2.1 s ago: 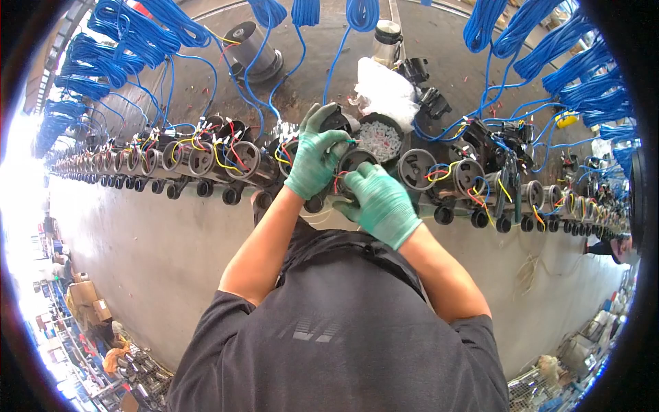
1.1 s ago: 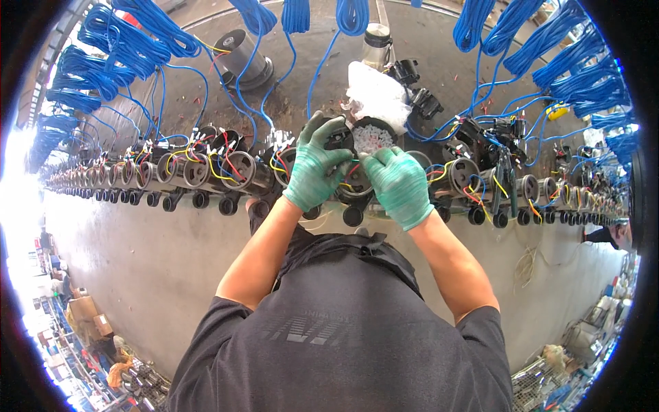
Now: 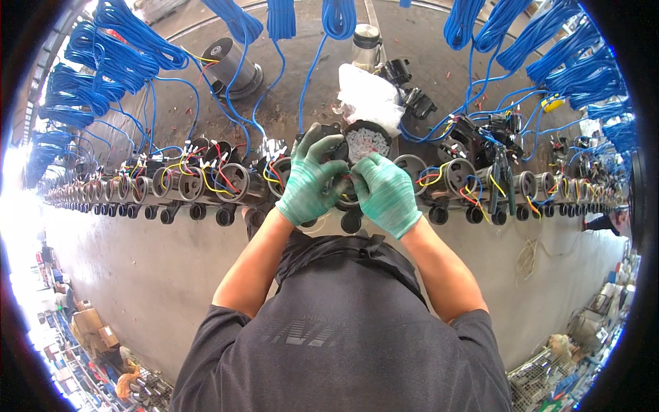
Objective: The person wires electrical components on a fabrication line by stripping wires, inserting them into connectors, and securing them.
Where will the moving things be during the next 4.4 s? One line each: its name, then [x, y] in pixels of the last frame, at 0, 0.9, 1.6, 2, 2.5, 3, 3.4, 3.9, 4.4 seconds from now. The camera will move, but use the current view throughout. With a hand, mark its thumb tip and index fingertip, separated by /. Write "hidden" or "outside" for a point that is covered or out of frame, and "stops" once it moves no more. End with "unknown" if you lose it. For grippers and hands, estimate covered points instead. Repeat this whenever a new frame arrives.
right hand: [356, 178]/[359, 171] [360, 181]/[355, 187] [362, 183]/[363, 181] [371, 177]/[369, 167] [356, 178]/[356, 178] [361, 181]/[355, 178] [361, 178]/[362, 171] [380, 155]/[377, 152] [384, 143]/[385, 142]

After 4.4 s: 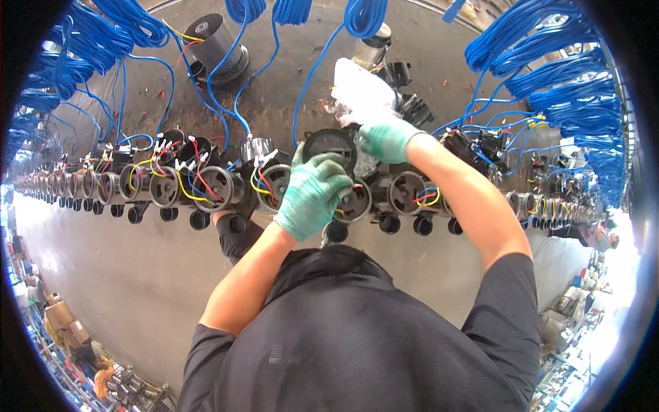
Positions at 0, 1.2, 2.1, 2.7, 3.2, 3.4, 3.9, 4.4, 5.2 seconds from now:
green-handled crimping pliers: [493, 204] [493, 204] [399, 203] [369, 198] [366, 196] [366, 193] [434, 166] [486, 193] hidden
small white crimp connector: hidden [342, 184] [347, 183] [349, 183] [343, 179] [340, 177] [334, 174] [337, 170] [342, 165]
left hand: [345, 190]/[349, 184] [335, 185]/[338, 181] [340, 185]/[343, 180] [337, 187]/[343, 180] [335, 189]/[341, 181] [337, 186]/[342, 179] [332, 178]/[333, 176] [332, 176]/[334, 170] [339, 170]/[335, 169]
right hand: [376, 149]/[376, 147] [412, 166]/[415, 160] [407, 219]/[407, 176] [382, 220]/[376, 180] [376, 217]/[373, 184] [380, 210]/[375, 181] [425, 190]/[435, 144] [480, 188]/[495, 175] [470, 92]/[475, 83]

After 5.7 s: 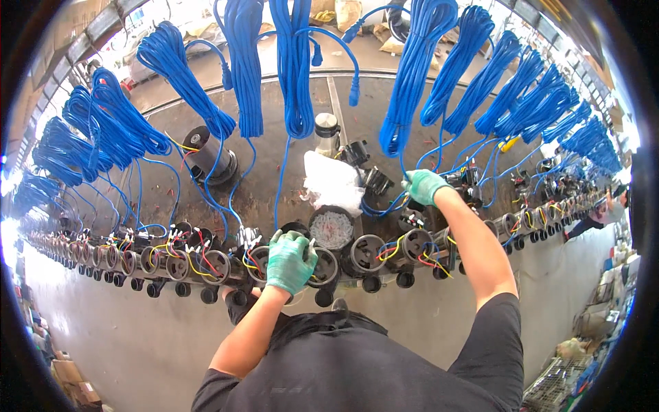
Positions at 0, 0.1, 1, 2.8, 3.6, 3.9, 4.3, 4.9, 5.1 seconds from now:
black pump cover with capacitor: hidden hidden hidden [451, 185] [362, 262] [334, 244] [344, 233] [312, 219] [298, 203]
coiled blue power cable: [410, 82] [421, 82] [435, 105] [391, 109] [419, 122] [412, 130] stops
left hand: [312, 247]/[308, 245] [311, 245]/[307, 244] [370, 115]/[391, 140] [289, 152]/[306, 155] [361, 286]/[360, 230] [300, 231]/[336, 232] [340, 246]/[338, 224] [314, 237]/[311, 207] [295, 226]/[293, 197]
right hand: [401, 183]/[405, 180] [409, 171]/[411, 170] [389, 193]/[385, 181] [460, 154]/[457, 155] [378, 187]/[365, 201] [372, 255]/[368, 228] [372, 229]/[365, 219] [335, 264]/[327, 273] [353, 262]/[349, 280]

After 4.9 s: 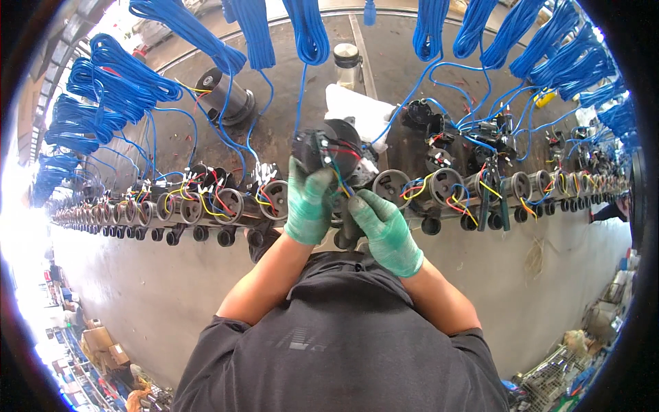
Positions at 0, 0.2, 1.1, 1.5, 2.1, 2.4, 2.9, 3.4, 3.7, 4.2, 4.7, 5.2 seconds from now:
black pump cover with capacitor: [327, 149] [313, 132] [323, 139] [270, 119] [316, 136] [352, 137] [358, 141] [335, 126] [338, 136] [351, 147] [359, 152] [361, 152]
yellow motor wire: [417, 191] [417, 191] [417, 191] [417, 191] [417, 191] [417, 191] [417, 191] [417, 191] [417, 185] [418, 199] [395, 191] [392, 193]
left hand: [328, 168]/[328, 137] [308, 156]/[308, 127] [343, 171]/[308, 137] [283, 137]/[259, 114] [324, 154]/[308, 134] [350, 139]/[341, 136] [359, 132]/[358, 127] [348, 151]/[353, 147] [361, 167]/[366, 161] [372, 182]/[374, 174] [383, 191]/[389, 183] [384, 195]/[391, 186]
right hand: [353, 200]/[343, 211] [372, 199]/[368, 219] [356, 195]/[348, 193] [399, 240]/[394, 238] [353, 196]/[353, 198] [366, 159]/[369, 153] [367, 112]/[358, 103] [436, 175]/[424, 162] [430, 180]/[426, 172] [435, 206]/[436, 201] [404, 218]/[397, 210] [412, 198]/[405, 186]

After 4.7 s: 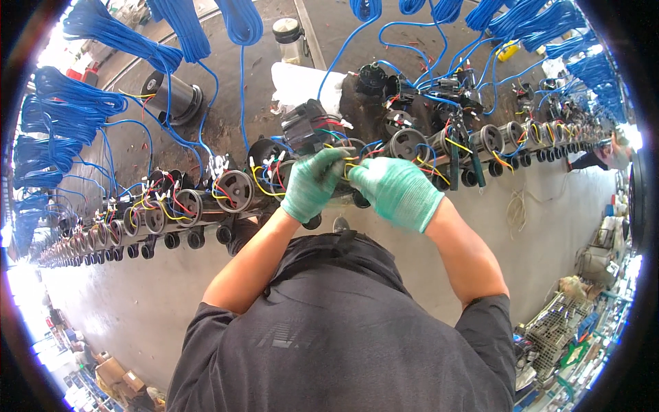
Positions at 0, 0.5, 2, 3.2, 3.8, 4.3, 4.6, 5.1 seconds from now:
black pump cover with capacitor: [310, 127] [312, 127] [321, 122] [319, 126] [296, 135] [291, 139] [295, 135] [298, 132]
black bowl of connectors: hidden hidden hidden hidden hidden hidden [369, 122] [388, 111]
right hand: [368, 189]/[359, 181] [373, 166]/[364, 155] [361, 168]/[357, 161] [359, 166]/[359, 168] [346, 132]/[337, 134] [337, 125]/[332, 117] [380, 96]/[376, 90] [398, 100]/[393, 97]

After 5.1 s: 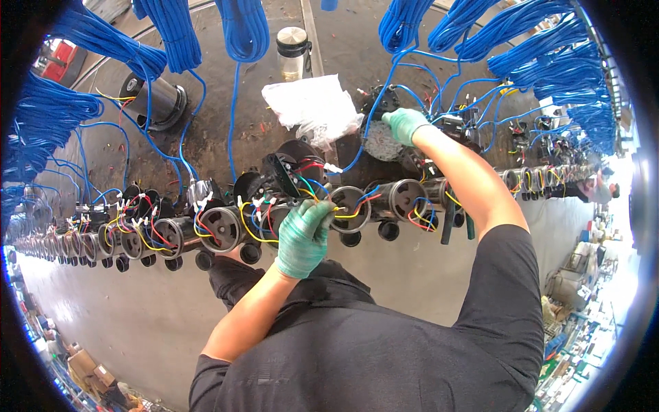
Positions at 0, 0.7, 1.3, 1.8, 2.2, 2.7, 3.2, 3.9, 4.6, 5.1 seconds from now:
black pump cover with capacitor: [291, 169] [295, 165] [298, 163] [302, 163] [306, 167] [307, 167] [313, 169] [314, 169] [316, 169] [322, 167]
green-handled crimping pliers: [453, 211] [453, 211] [453, 211] [453, 211] [453, 211] [475, 204] [360, 240] [354, 238] [358, 243] [458, 181]
small white crimp connector: hidden hidden [345, 198] [336, 198] [332, 202] [335, 203] [342, 206] [338, 207] [334, 208] [346, 213]
yellow motor wire: [348, 215] [346, 215] [332, 212] [336, 214] [341, 214] [346, 214] [339, 217] [337, 221] [336, 224] [354, 214]
left hand: [330, 214]/[332, 205] [326, 203]/[328, 195] [320, 200]/[326, 191] [326, 202]/[331, 195] [327, 206]/[330, 199] [331, 206]/[332, 200] [332, 208]/[336, 201] [329, 211]/[336, 203] [330, 209]/[334, 202] [338, 215]/[341, 208]
right hand: [397, 130]/[391, 125] [384, 130]/[378, 125] [350, 202]/[348, 192] [342, 200]/[340, 196] [404, 193]/[407, 188] [457, 212]/[485, 182] [362, 253]/[369, 211] [352, 253]/[361, 209] [359, 265]/[365, 207] [444, 174]/[465, 158]

